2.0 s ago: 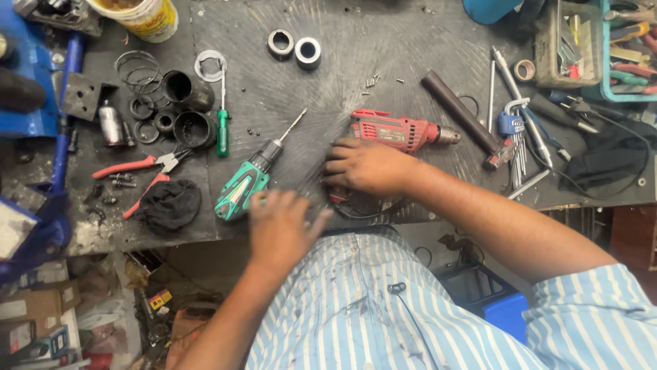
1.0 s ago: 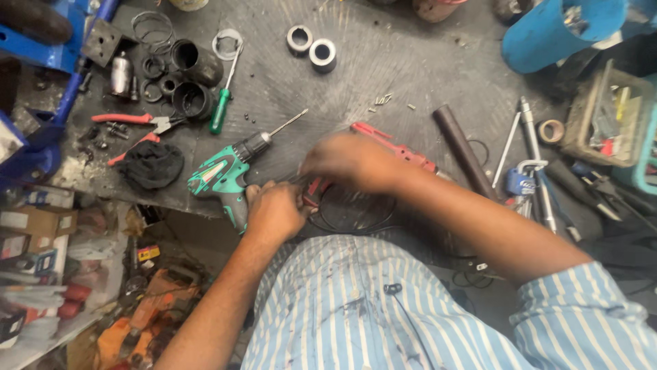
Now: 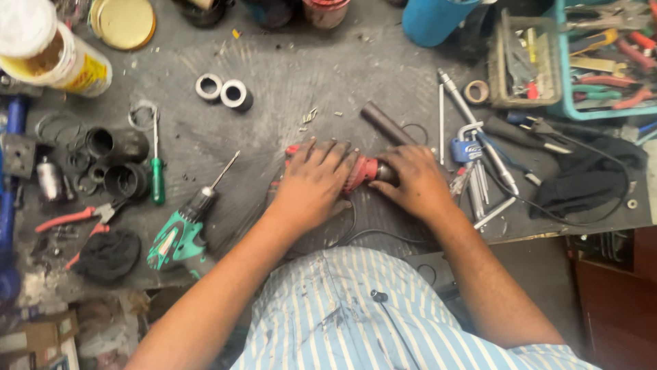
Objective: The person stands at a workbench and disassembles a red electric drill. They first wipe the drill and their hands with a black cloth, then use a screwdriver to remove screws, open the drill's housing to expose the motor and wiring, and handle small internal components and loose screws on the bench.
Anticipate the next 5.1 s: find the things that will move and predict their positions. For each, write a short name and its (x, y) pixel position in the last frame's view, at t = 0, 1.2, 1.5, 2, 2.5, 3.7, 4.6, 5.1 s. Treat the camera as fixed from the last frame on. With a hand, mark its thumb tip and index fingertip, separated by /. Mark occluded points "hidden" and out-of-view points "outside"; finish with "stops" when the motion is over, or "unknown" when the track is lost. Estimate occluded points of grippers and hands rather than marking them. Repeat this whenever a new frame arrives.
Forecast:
red electric drill: (344, 170) (351, 170) (318, 175) (314, 178) (331, 170) stops
green-handled screwdriver: (157, 166) (157, 166) (149, 142) (192, 142) (368, 210) (534, 307) (542, 262) (543, 275)
black cloth: (590, 180) (590, 180) (590, 180) (590, 180) (590, 180) (626, 192) (481, 258) (539, 157)
left hand: (345, 204)/(352, 151) (329, 185)/(325, 154) (149, 149)/(145, 150) (200, 151)/(188, 154) (200, 209)/(185, 190) (608, 220)/(619, 193) (555, 264)/(559, 245) (649, 158)/(638, 130)
right hand: (374, 187)/(379, 157) (364, 187)/(360, 154) (364, 188)/(360, 155) (352, 209)/(350, 168) (364, 224)/(357, 214) (523, 308)/(515, 296) (541, 275)/(520, 267) (552, 289)/(523, 273)

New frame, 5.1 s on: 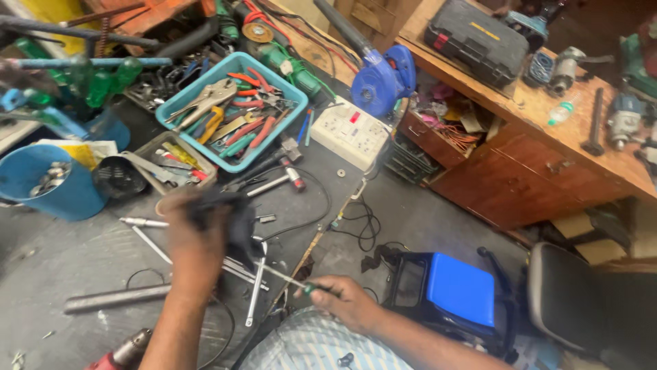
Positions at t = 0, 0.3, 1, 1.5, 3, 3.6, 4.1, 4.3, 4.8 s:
red electric drill: (109, 362) (109, 362) outside outside outside outside outside outside outside
green-handled screwdriver: (306, 289) (305, 282) (109, 362) (112, 354) (134, 331) (121, 334) (122, 338) (124, 333) (125, 341)
left hand: (218, 203)/(191, 197) outside outside outside outside outside outside outside outside
right hand: (314, 296)/(301, 298) (305, 293)/(301, 277) (145, 352)/(142, 330) (144, 345)/(142, 325) (166, 329)/(159, 313) (147, 332)/(144, 320) (153, 333)/(145, 316) (158, 324)/(149, 309) (154, 344)/(146, 323)

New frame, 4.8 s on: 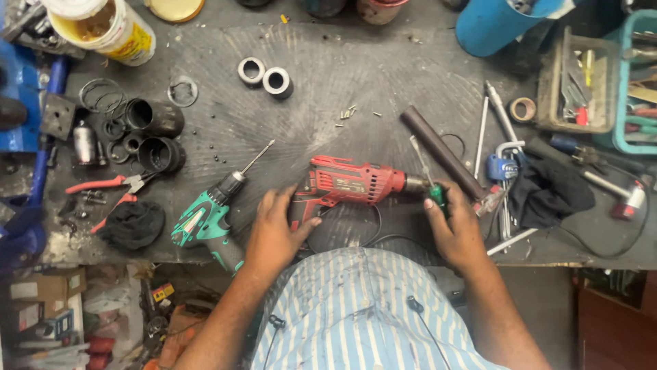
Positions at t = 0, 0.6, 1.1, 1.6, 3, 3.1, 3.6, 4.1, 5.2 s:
red electric drill: (349, 182) (346, 183) (376, 186) (378, 186) (368, 186) (369, 184) (375, 183) (356, 181) (353, 183)
red drill housing half: hidden hidden hidden hidden hidden hidden (355, 190) (310, 168) (226, 135)
green-handled screwdriver: (434, 189) (422, 195) (455, 200) (447, 196) (441, 196) (440, 194) (430, 196) (475, 209) (464, 138)
left hand: (317, 224)/(292, 186) (313, 225)/(292, 182) (358, 216)/(378, 163) (365, 215)/(378, 164) (358, 210)/(363, 165) (357, 210)/(363, 165) (357, 213)/(364, 165) (324, 202)/(315, 135) (307, 212)/(305, 214)
right hand: (428, 205)/(434, 184) (417, 202)/(421, 185) (456, 212)/(462, 194) (449, 206)/(456, 195) (444, 200)/(453, 195) (445, 200)/(458, 198) (438, 199)/(446, 192) (482, 193)/(478, 190) (333, 243)/(332, 227)

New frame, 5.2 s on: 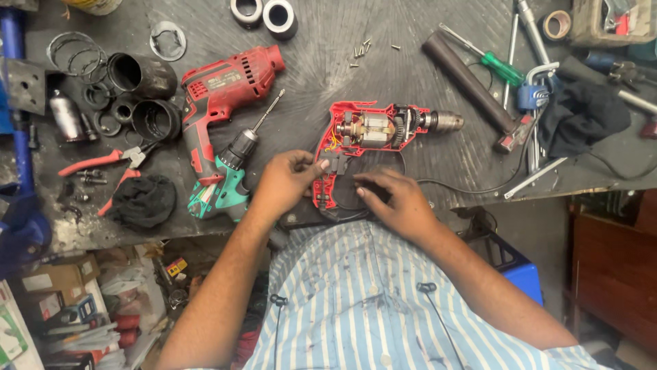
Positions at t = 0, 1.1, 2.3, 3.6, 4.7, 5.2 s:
red electric drill: (372, 127) (374, 130) (386, 118) (383, 116) (405, 129) (405, 129)
green-handled screwdriver: (491, 62) (491, 62) (491, 62) (491, 62) (435, 193) (460, 206)
left hand: (327, 164)/(323, 167) (323, 196)/(312, 164) (346, 206)/(322, 148) (342, 194)/(323, 148) (408, 217)/(424, 185) (329, 199)/(332, 192)
right hand: (360, 192)/(357, 177) (350, 214)/(356, 200) (358, 221)/(359, 212) (491, 150)/(498, 141) (446, 214)/(455, 195) (476, 228)/(466, 206)

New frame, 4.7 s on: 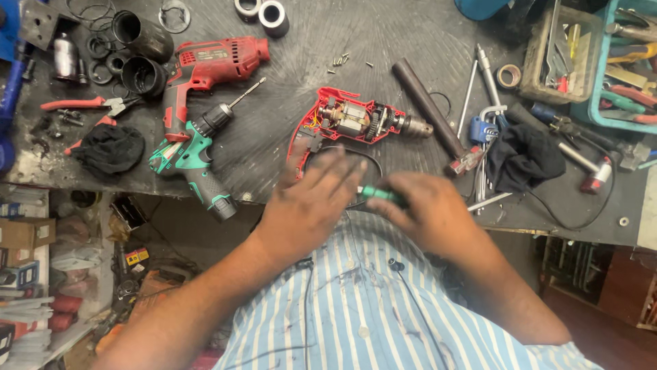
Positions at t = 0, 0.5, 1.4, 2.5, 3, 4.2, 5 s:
green-handled screwdriver: (376, 193) (398, 212) (309, 219) (306, 164) (306, 166) (311, 203) (294, 206)
left hand: (336, 196)/(354, 167) (268, 163)/(272, 158) (309, 212)/(312, 207) (286, 176)/(294, 168) (284, 174)/(300, 165) (278, 172)/(283, 161) (280, 172)/(284, 165)
right hand: (377, 208)/(390, 194) (400, 223)/(397, 204) (311, 230)/(309, 217) (287, 177)/(288, 156) (291, 172)/(285, 173) (289, 207)/(293, 212) (291, 202)/(289, 206)

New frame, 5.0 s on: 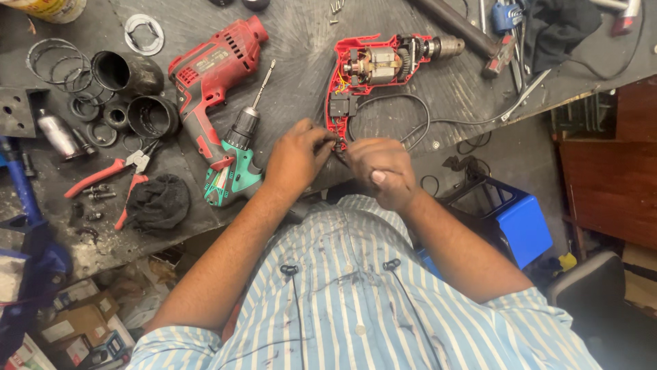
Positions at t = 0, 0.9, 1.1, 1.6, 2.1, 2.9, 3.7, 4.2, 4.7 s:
green-handled screwdriver: (370, 172) (363, 162) hidden hidden hidden hidden hidden (353, 149) (347, 140)
left hand: (332, 146)/(332, 138) (332, 147)/(330, 139) (332, 147)/(329, 137) (322, 148)/(323, 134) (325, 149)/(320, 137) (360, 171)/(387, 143) (375, 147)/(382, 127) (360, 145)/(362, 122) (355, 140)/(356, 129)
right hand: (382, 168)/(377, 173) (362, 170)/(355, 169) (351, 177)/(350, 177) (355, 176)/(354, 169) (366, 162)/(359, 160) (350, 162)/(334, 143) (350, 147)/(344, 135) (353, 144)/(348, 138) (352, 143)/(350, 129)

